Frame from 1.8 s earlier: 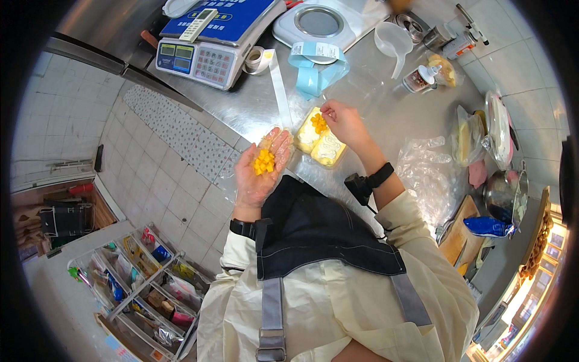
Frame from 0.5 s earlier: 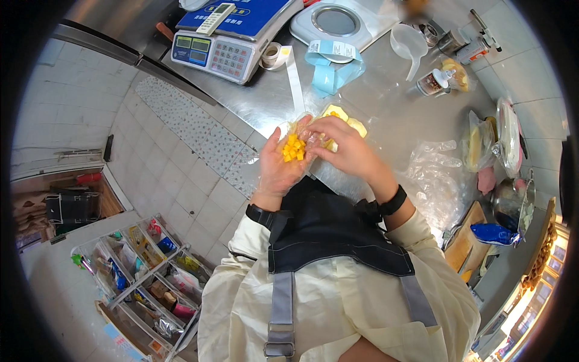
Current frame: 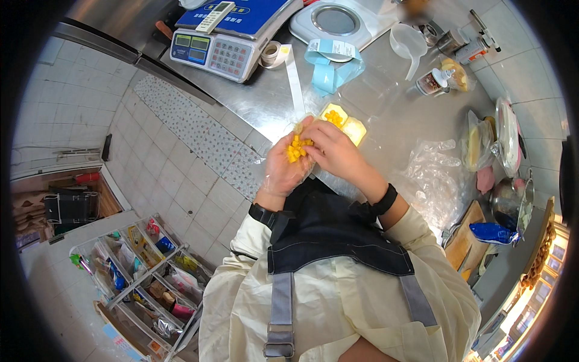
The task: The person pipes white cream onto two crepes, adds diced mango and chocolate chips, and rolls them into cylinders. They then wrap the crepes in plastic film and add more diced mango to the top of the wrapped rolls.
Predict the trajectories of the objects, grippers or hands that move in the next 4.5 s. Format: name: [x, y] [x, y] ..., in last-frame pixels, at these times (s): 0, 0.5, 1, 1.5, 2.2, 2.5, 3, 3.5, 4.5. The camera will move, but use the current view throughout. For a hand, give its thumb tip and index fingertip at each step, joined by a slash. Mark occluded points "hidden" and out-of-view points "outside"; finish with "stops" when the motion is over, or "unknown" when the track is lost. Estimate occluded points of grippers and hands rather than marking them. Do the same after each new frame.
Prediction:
handful of diced mango: [297, 149] [296, 148] [283, 152] [278, 156] [280, 157] [290, 155] [289, 159] [276, 160] [296, 163]
clear plastic glove: [287, 162] [291, 159] [278, 159] [274, 162] [275, 163] [281, 164] [284, 165] [273, 166] [286, 172]
left hand: [290, 131]/[311, 119] [290, 128]/[313, 118] [274, 129]/[299, 121] [268, 135]/[292, 125] [267, 134]/[294, 123] [269, 133]/[300, 127] [274, 134]/[305, 127] [261, 139]/[289, 129] [281, 134]/[312, 134]
right hand: [310, 149]/[305, 138] [317, 134]/[316, 126] [329, 126]/[325, 122] [328, 120]/[319, 118] [330, 118]/[322, 114] [303, 151]/[294, 141] [321, 128]/[318, 122] [326, 121]/[323, 118] [308, 161]/[297, 153]

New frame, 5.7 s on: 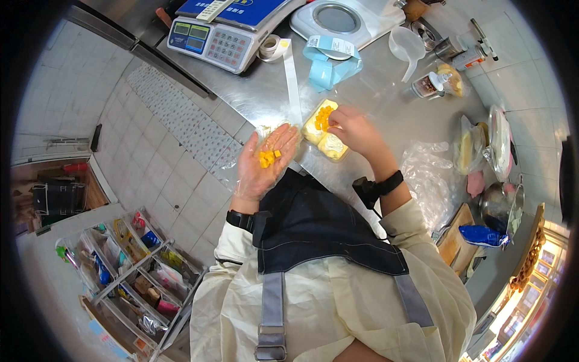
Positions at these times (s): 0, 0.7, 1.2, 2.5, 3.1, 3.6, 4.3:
handful of diced mango: [269, 158] [279, 154] [273, 157] [287, 147] [266, 152] [260, 156] hidden
clear plastic glove: [264, 163] [273, 160] [269, 160] [278, 159] [263, 158] [259, 161] hidden
left hand: [255, 132]/[287, 126] [259, 127]/[295, 119] [255, 131]/[288, 120] [266, 127]/[300, 116] [248, 134]/[277, 123] [243, 138]/[271, 126] unknown
right hand: [332, 129]/[335, 123] [303, 154]/[300, 139] [316, 131]/[314, 125] [299, 150]/[293, 140] [316, 134]/[314, 125] [322, 125]/[322, 121] [323, 130]/[323, 127]

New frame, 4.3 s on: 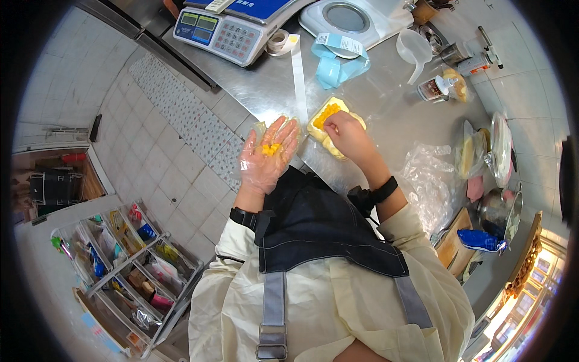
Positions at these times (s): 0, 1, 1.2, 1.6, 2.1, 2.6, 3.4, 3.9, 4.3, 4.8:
handful of diced mango: hidden [288, 145] [288, 146] [274, 146] hidden hidden hidden [283, 139] [291, 137] [338, 96]
right hand: [329, 127]/[329, 125] [311, 139]/[308, 128] [315, 133]/[314, 123] [326, 125]/[324, 118] [330, 129]/[326, 122] [329, 127]/[327, 124] [346, 110]/[343, 107] [331, 118]/[328, 105] [298, 144]/[292, 133] [337, 100]/[337, 94]

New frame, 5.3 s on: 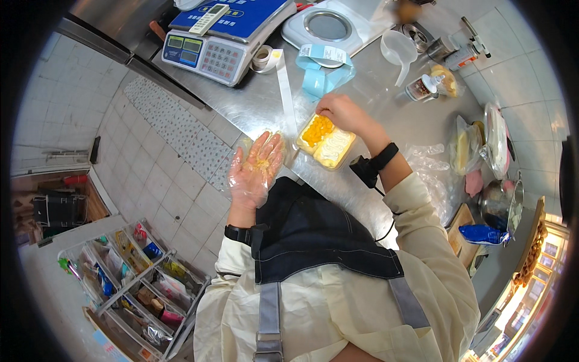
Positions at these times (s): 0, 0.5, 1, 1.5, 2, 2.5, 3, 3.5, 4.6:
clear plastic glove: [255, 167] [256, 168] [256, 169] [266, 170] [299, 189] [378, 207] [448, 276] hidden hidden
right hand: [322, 114]/[320, 111] [331, 128]/[324, 122] [326, 129]/[320, 123] [338, 134]/[338, 125] [346, 195]/[346, 190] [413, 252]/[410, 250] [459, 229]/[468, 223] [462, 174]/[462, 171] [237, 194]/[240, 178]

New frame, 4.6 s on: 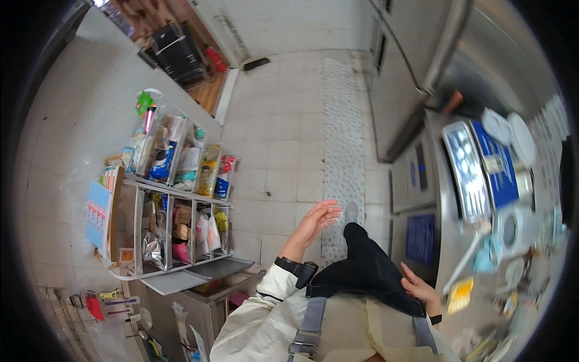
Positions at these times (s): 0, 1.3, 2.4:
left hand: [323, 206]/[334, 203] [179, 59]/[182, 58] [122, 96]/[122, 98]
right hand: [400, 280]/[399, 266] [243, 55]/[246, 57] [126, 73]/[123, 73]

